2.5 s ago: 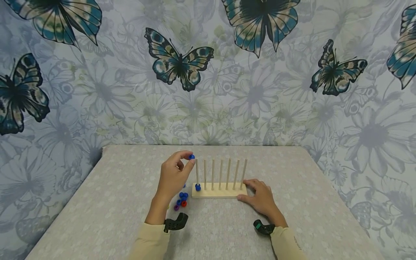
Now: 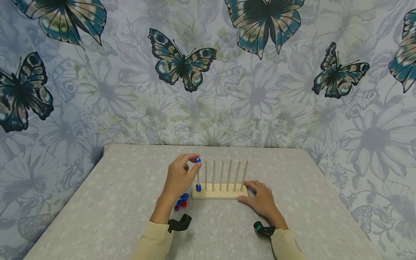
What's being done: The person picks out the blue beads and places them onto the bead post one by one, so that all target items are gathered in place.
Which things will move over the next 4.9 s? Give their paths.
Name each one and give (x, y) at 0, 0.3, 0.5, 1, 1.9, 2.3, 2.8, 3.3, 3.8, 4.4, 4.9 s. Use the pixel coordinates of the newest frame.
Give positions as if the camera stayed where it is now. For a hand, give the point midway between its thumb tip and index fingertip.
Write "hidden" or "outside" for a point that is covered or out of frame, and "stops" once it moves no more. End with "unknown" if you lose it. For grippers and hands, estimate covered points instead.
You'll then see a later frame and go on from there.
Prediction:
blue bead: (198, 160) (198, 175) (198, 186) stops
left hand: (195, 160) (194, 159) (194, 159) (190, 159) (175, 163) (171, 168) (169, 174) (167, 178) (170, 184) (175, 193) (176, 199)

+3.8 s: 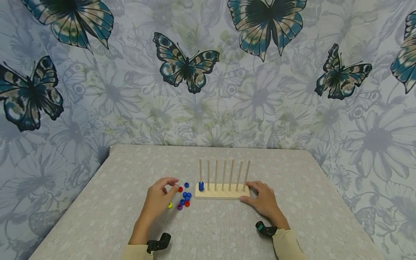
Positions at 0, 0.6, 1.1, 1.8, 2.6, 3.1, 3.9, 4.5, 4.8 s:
left hand: (173, 183) (178, 192) (179, 198) (180, 201) (180, 202) (180, 202) (180, 202) (179, 199) (179, 197)

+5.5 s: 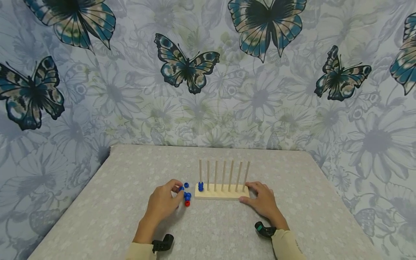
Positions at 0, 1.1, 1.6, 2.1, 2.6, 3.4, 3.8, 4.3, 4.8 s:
blue bead: (182, 188) (182, 165) (190, 159) (195, 157) (198, 158) (200, 159) stops
left hand: (178, 189) (179, 166) (187, 159) (192, 157) (194, 158) (196, 158) stops

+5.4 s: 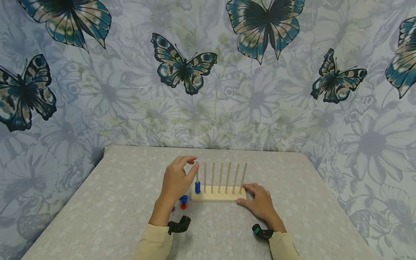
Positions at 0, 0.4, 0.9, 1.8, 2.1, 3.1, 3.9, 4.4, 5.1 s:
left hand: (193, 161) (191, 159) (188, 161) (175, 172) (172, 179) (174, 193) (176, 196) stops

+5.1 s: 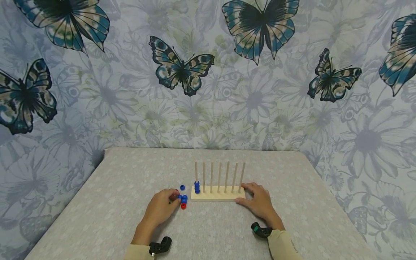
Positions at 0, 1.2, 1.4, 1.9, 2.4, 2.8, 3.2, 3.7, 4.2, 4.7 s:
blue bead: (180, 196) (180, 192) (180, 189) (177, 183) (176, 178) (176, 170) (181, 160) (187, 158) (193, 158) (195, 158)
left hand: (175, 197) (176, 193) (175, 191) (173, 184) (172, 179) (172, 170) (178, 161) (184, 160) (189, 159) (191, 159)

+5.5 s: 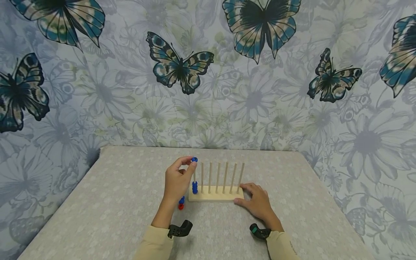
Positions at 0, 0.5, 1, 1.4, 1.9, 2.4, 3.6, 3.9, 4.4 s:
blue bead: (194, 160) (194, 160) (194, 160) (194, 181) stops
left hand: (190, 160) (191, 161) (190, 162) (188, 162) (184, 159) (178, 159) (171, 178) (170, 180) (171, 185)

